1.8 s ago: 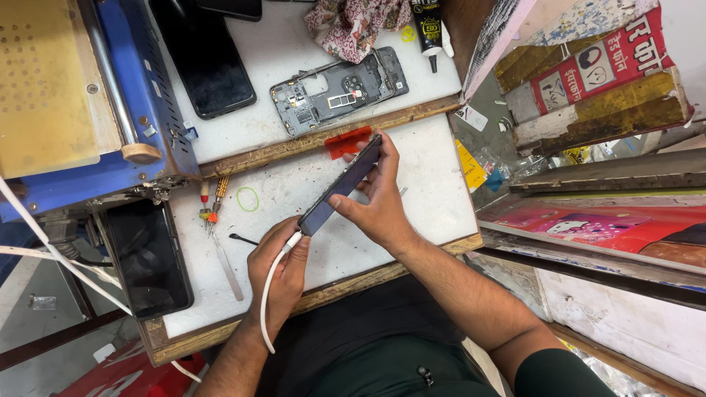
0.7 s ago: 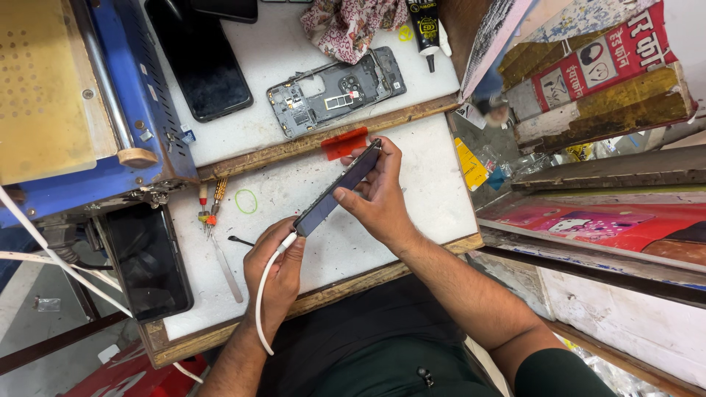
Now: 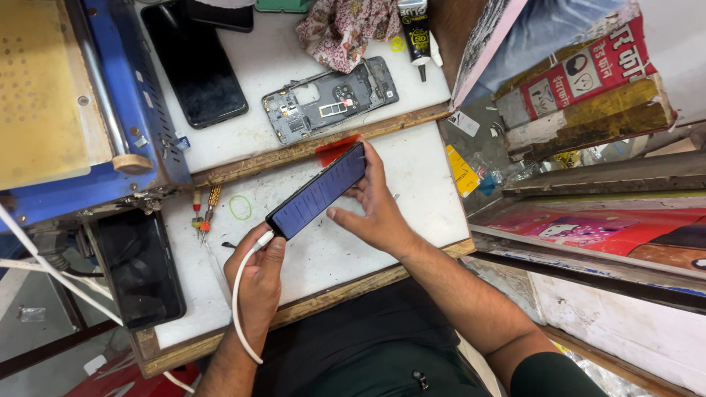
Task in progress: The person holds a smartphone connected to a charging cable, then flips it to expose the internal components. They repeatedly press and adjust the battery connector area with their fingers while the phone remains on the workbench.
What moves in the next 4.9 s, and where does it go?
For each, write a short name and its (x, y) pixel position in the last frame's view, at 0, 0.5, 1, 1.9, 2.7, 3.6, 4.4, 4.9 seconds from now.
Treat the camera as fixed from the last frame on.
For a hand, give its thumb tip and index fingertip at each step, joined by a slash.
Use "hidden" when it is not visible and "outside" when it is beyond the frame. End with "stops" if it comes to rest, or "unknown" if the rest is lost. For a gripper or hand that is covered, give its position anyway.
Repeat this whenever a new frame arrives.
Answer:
smartphone with exposed battery: (318, 191) (318, 190) (320, 189) (322, 190) (321, 191) (319, 190) (334, 192) (324, 190)
white charging cable: (235, 301) (230, 299) (232, 299) (234, 302) (236, 304) (234, 301) (254, 306) (243, 302)
left hand: (282, 241)/(276, 223) (279, 239)/(278, 216) (281, 239)/(279, 215) (285, 241)/(282, 220) (285, 242)/(281, 223) (281, 240)/(277, 220) (298, 246)/(294, 225) (287, 242)/(284, 222)
right hand: (329, 212)/(361, 139) (363, 178)/(365, 143) (362, 178)/(364, 145) (337, 206)/(372, 142) (340, 203)/(369, 144) (335, 206)/(366, 142) (332, 195)/(373, 144) (332, 208)/(369, 141)

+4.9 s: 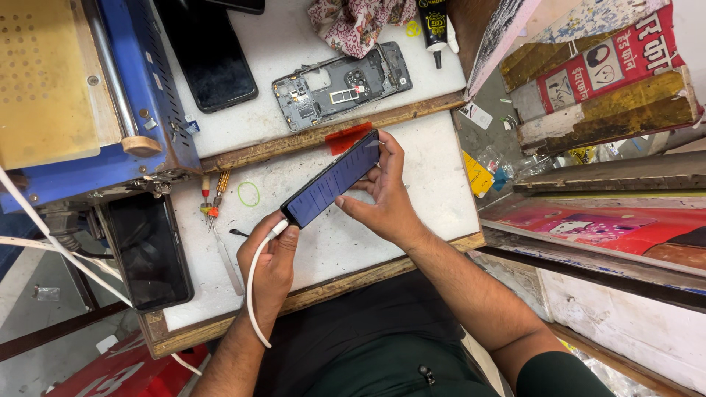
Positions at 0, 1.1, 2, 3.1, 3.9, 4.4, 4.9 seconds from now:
right hand: (339, 197)/(378, 130) (334, 202)/(378, 130) (327, 204)/(377, 130) (344, 194)/(378, 130) (337, 198)/(375, 134) (326, 205)/(380, 135) (327, 203)/(382, 133)

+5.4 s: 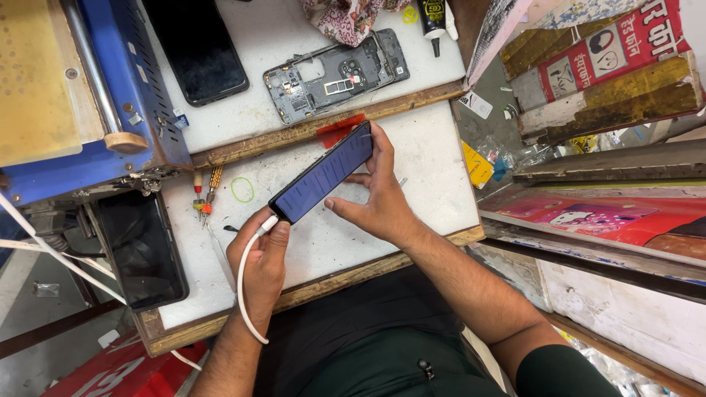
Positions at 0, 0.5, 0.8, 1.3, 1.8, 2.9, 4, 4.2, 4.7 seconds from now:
right hand: (326, 201)/(371, 124) (371, 164)/(375, 125) (358, 174)/(381, 124) (342, 185)/(380, 128) (349, 178)/(381, 129) (343, 184)/(370, 130) (359, 184)/(371, 129) (351, 183)/(371, 128) (351, 183)/(369, 128)

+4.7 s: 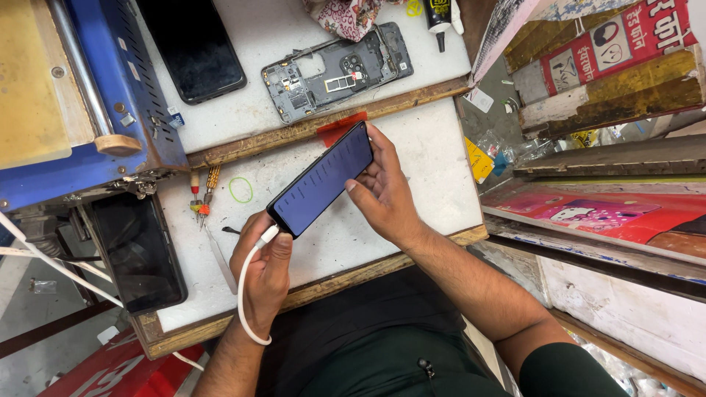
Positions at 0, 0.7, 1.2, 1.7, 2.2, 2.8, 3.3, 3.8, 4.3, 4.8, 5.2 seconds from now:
smartphone with exposed battery: (321, 179) (319, 179) (319, 179) (317, 179) (316, 180) (313, 178) (315, 179) (318, 180) (319, 179) (358, 200) (363, 203)
white charging cable: (240, 287) (237, 287) (236, 288) (234, 288) (233, 287) (228, 285) (231, 286) (233, 286) (234, 287) (310, 321) (317, 322)
left hand: (287, 235)/(283, 204) (282, 232)/(276, 203) (280, 232)/(275, 204) (279, 232)/(274, 206) (278, 233)/(274, 205) (274, 230)/(270, 203) (277, 231)/(275, 204) (281, 232)/(276, 205) (281, 232)/(277, 204) (323, 252)/(336, 246) (339, 256)/(346, 248)
right hand: (351, 181)/(369, 124) (335, 199)/(369, 125) (342, 191)/(370, 127) (343, 188)/(368, 126) (348, 185)/(367, 129) (354, 185)/(364, 126) (344, 191)/(366, 126) (353, 185)/(368, 127) (358, 182)/(369, 127) (394, 168)/(373, 131) (404, 175)/(377, 137)

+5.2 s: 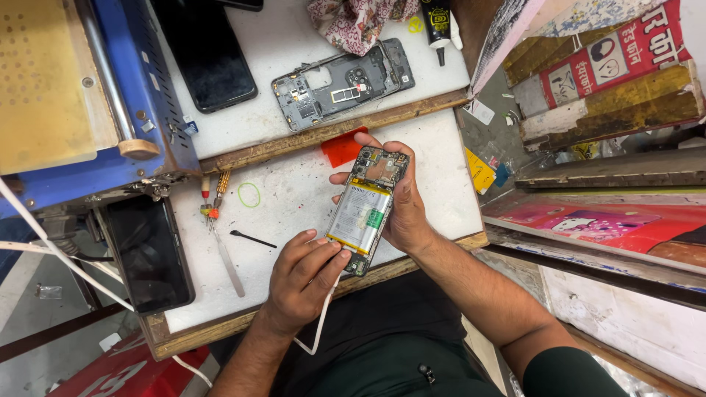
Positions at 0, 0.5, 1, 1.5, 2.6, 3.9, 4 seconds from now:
smartphone with exposed battery: (366, 210) (362, 210) (323, 196) (317, 192) (347, 205) (339, 204) (339, 204)
white charging cable: (320, 326) (312, 329) (252, 304) (249, 305) (309, 338) hidden hidden
left hand: (343, 262)/(350, 254) (332, 256)/(341, 249) (293, 239)/(292, 222) (287, 241)/(283, 223) (333, 265)/(314, 230) (330, 243)/(311, 204) (331, 248)/(313, 207)
right hand: (406, 182)/(380, 146) (410, 175)/(374, 145) (391, 169)/(371, 130) (372, 177)/(362, 132) (388, 170)/(359, 143) (424, 189)/(420, 178) (423, 189)/(419, 178)

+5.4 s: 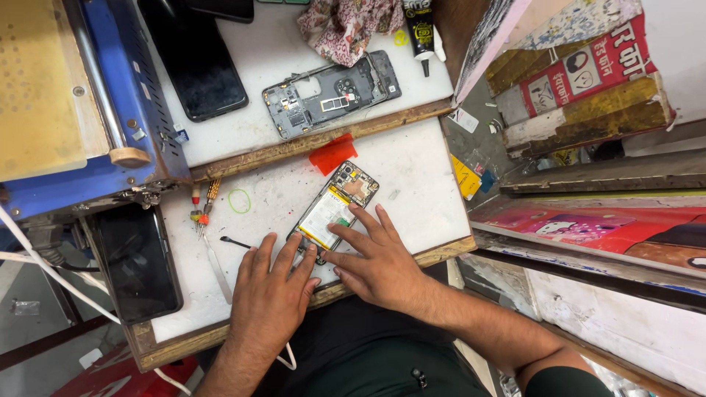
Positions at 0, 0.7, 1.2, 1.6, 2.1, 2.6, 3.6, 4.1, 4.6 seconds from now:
smartphone with exposed battery: (333, 211) (333, 209) (310, 195) (305, 194) (304, 193) (313, 197) (330, 206) (336, 205) (336, 205)
white charging cable: (290, 355) (290, 355) (248, 340) (244, 338) (236, 338) (236, 325) (287, 357) (286, 317) (272, 328)
left hand: (318, 283)/(311, 248) (326, 263)/(313, 240) (272, 236)/(272, 222) (266, 238)/(266, 220) (260, 239)/(263, 222) (265, 242)/(277, 230) (315, 271)/(306, 245) (305, 343)/(284, 322) (249, 374)/(243, 353)
right hand: (341, 277)/(326, 258) (385, 204)/(357, 184) (347, 156)/(334, 143) (320, 195)/(325, 138) (354, 167)/(334, 131) (351, 181)/(339, 129) (366, 148)/(350, 142) (326, 245)/(310, 230) (327, 257)/(307, 240)

